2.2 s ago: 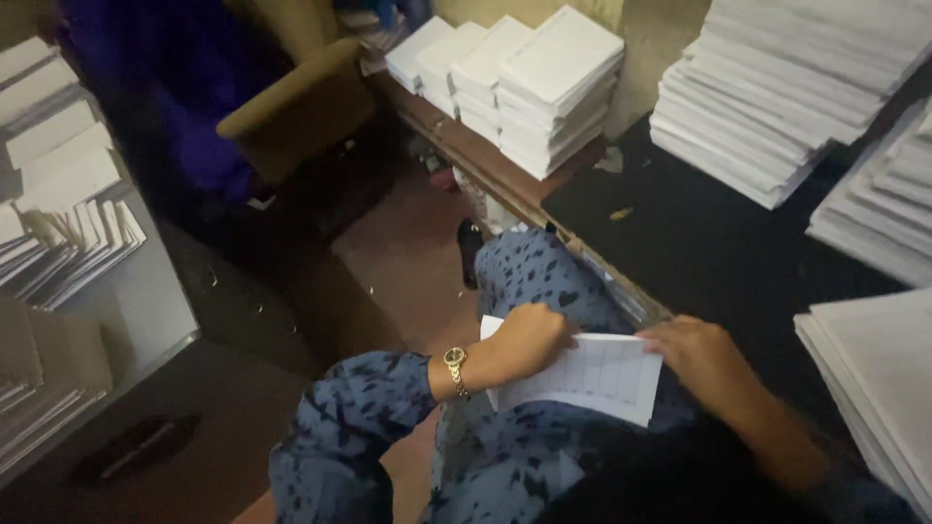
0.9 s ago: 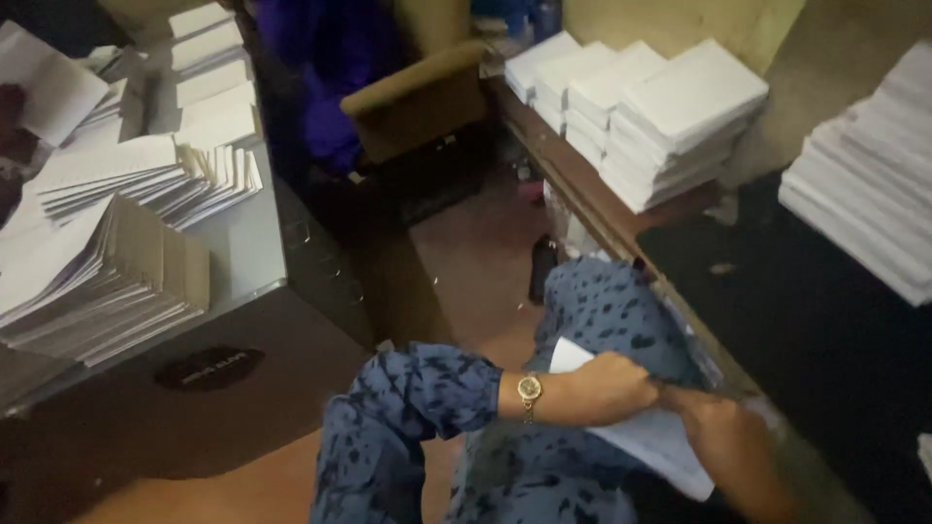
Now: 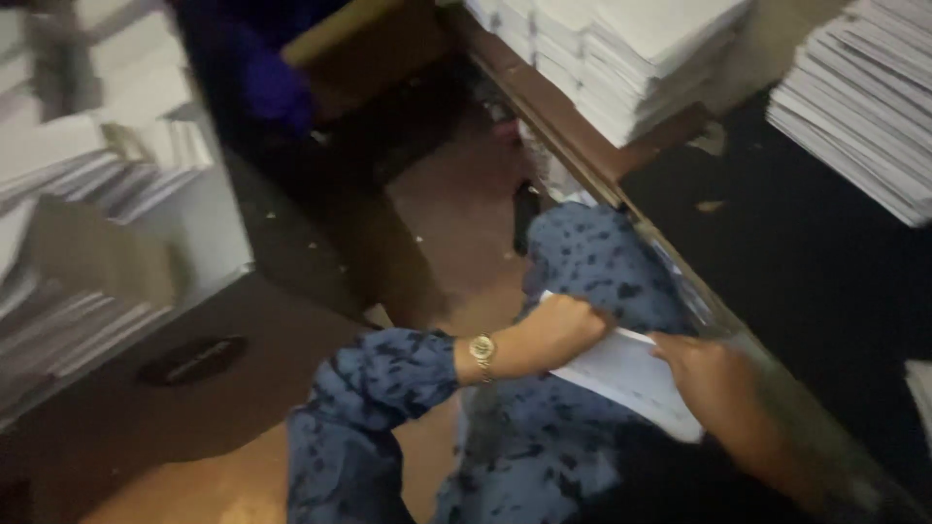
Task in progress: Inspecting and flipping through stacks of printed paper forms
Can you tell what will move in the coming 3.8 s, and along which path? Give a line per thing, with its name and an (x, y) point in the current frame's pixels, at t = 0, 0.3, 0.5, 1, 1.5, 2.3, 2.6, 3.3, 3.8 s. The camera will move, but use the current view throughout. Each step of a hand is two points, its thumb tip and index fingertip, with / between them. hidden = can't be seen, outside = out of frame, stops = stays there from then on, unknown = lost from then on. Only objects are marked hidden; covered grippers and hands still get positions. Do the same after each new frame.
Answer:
folded set of printed forms: (623, 371) (620, 381) (617, 379) (610, 375) (613, 380) (606, 374) (600, 374) (600, 375) (590, 341)
left hand: (594, 329)/(587, 336) (579, 328)/(589, 329) (570, 330)/(571, 335) (567, 346)/(566, 351) (548, 354)/(558, 355) (536, 342)/(548, 337) (541, 345)/(558, 332) (569, 356)/(577, 351) (378, 283)/(372, 250)
right hand: (659, 350)/(652, 347) (666, 354)/(653, 346) (661, 359)/(647, 343) (659, 357)/(643, 341) (664, 365)/(646, 346) (664, 362)/(648, 341) (661, 362)/(643, 340) (648, 356)/(636, 335) (655, 329)/(646, 322)

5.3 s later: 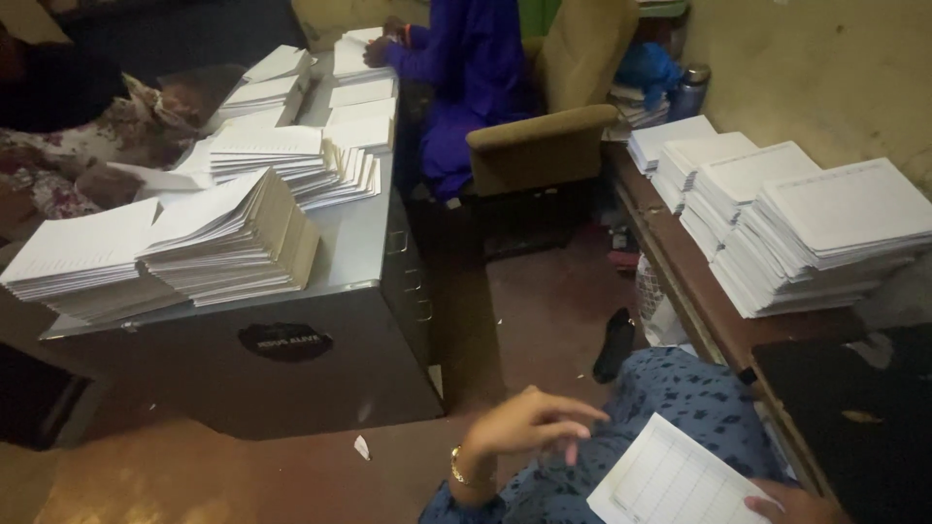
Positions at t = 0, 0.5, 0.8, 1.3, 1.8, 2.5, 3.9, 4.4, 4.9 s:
folded set of printed forms: (674, 482) (673, 480) (684, 492) (688, 501) (700, 517) (693, 520) (687, 510) (693, 511) (678, 501)
left hand: (588, 439)/(609, 427) (472, 411)/(502, 375) (454, 340)/(467, 318) (448, 349)/(473, 342) (503, 351)/(529, 358) (518, 359)/(546, 367) (514, 375)/(535, 373) (325, 391)/(344, 433) (428, 373)/(458, 422)
right hand: (743, 495)/(741, 478) (748, 498)/(746, 483) (751, 500)/(757, 492) (758, 504)/(761, 490) (760, 508)/(759, 493) (754, 514)/(750, 496) (750, 508)/(751, 492) (758, 507)/(757, 491) (749, 506)/(750, 496)

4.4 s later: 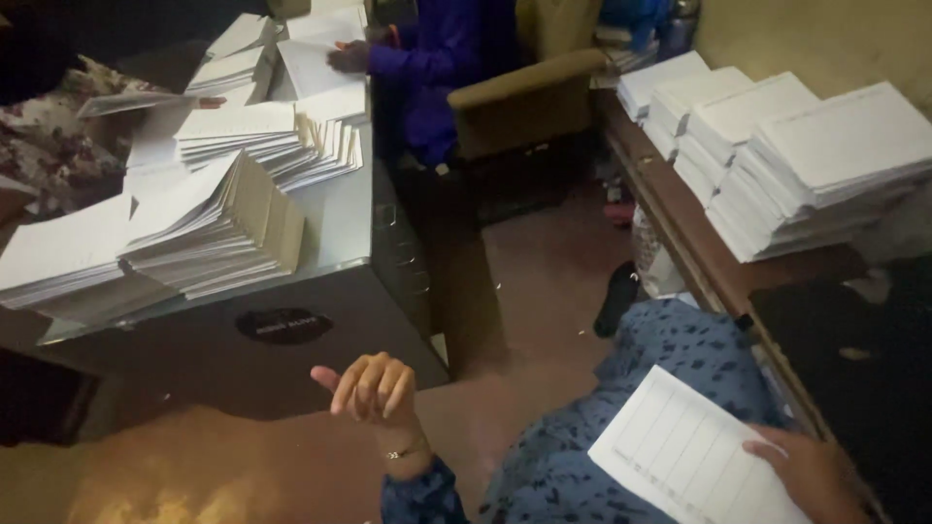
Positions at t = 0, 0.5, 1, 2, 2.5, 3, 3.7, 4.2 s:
folded set of printed forms: (689, 453) (674, 444) (679, 446) outside outside outside (870, 432) (738, 430)
left hand: (316, 374)/(339, 414) (419, 347)/(453, 393) (599, 379)/(606, 366) (848, 373)/(855, 371) outside outside (794, 365)/(806, 362) (669, 383)/(679, 379)
right hand: (751, 444)/(749, 429) (742, 444)/(744, 434) (754, 448)/(741, 436) outside outside outside (878, 497)/(885, 474) (746, 475)/(740, 460)

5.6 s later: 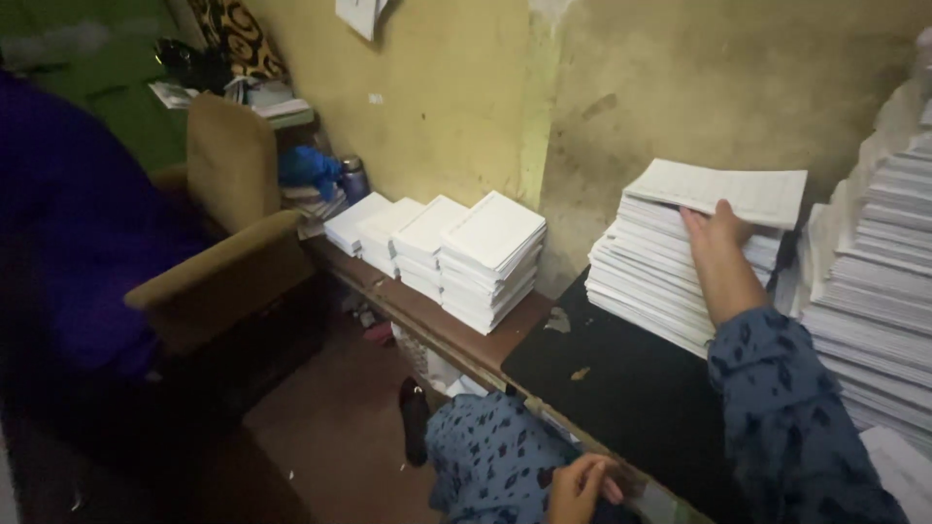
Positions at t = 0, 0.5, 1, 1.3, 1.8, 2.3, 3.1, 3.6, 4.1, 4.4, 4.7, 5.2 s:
folded set of printed forms: (903, 469) (903, 469) (903, 469) (903, 469) (903, 469) (877, 495) (711, 499) (673, 484) (608, 465) (620, 464) (586, 471) (582, 483)
folded printed form insert: hidden hidden hidden hidden hidden outside outside outside outside (832, 496) (700, 472) (658, 494)
left hand: (606, 461)/(622, 466) (609, 473)/(625, 481) (617, 475)/(633, 483) (607, 467)/(623, 473) (615, 472)/(628, 475) (636, 485)/(650, 487) (617, 505)/(588, 473) outside/(585, 507) outside/(562, 502) outside/(582, 521) outside/(576, 509) outside/(557, 523)
right hand: (715, 203)/(742, 196) (713, 218)/(711, 214) (708, 227)/(699, 232) (643, 390)/(649, 365) (692, 459)/(712, 417) outside (706, 484)/(701, 466) (750, 478)/(742, 462) outside outside/(744, 514) outside/(650, 512) outside

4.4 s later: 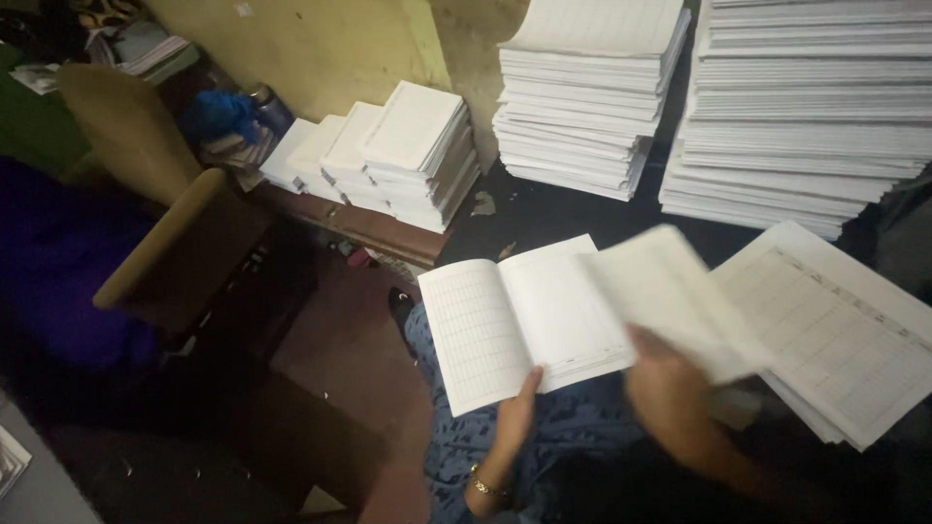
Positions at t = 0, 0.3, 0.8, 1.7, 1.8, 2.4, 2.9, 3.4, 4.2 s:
folded set of printed forms: (517, 320) (488, 332) (480, 344) (518, 325) (527, 321) (524, 318) (485, 328) (479, 336) (499, 334)
folded printed form insert: (673, 303) (568, 312) (554, 335) hidden hidden hidden hidden hidden hidden
folded printed form insert: (830, 327) (830, 327) (830, 327) (830, 327) (830, 327) (697, 298) (534, 343) (530, 341) hidden
left hand: (537, 371)/(518, 368) (528, 374)/(510, 360) (510, 388)/(495, 376) (508, 374)/(510, 365) (513, 361)/(503, 357) (519, 353)/(503, 348) (511, 365)/(491, 359) (508, 374)/(489, 364) (479, 381)/(509, 366)
right hand: (640, 362)/(626, 331) (565, 373)/(552, 351) (624, 380)/(613, 364) (626, 318)/(617, 319) (634, 325)/(625, 328) (683, 350)/(669, 324) (607, 349)/(603, 339) (571, 330)/(581, 295) (566, 302)/(560, 296)

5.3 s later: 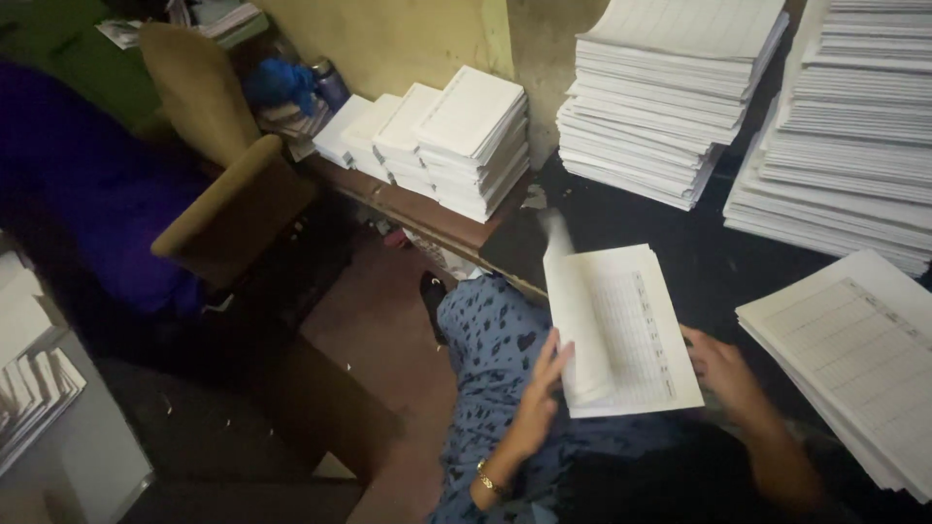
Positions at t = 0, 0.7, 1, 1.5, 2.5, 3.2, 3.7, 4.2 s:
folded set of printed forms: (622, 332) (629, 262) (637, 256) (640, 253) (614, 301) (604, 297) (608, 305) (609, 305)
left hand: (556, 394)/(557, 343) (584, 293)/(574, 280) (595, 274)/(576, 239) (592, 264)/(585, 256) (585, 302)/(567, 289) (606, 359)/(619, 346) (609, 366)/(619, 359) (609, 380)/(612, 358)
right hand: (691, 333)/(673, 325) (684, 288)/(697, 265) (676, 276)/(721, 238) (673, 266)/(702, 252) (670, 309)/(660, 303) (644, 325)/(642, 307) (651, 336)/(657, 320) (651, 341)/(652, 319)

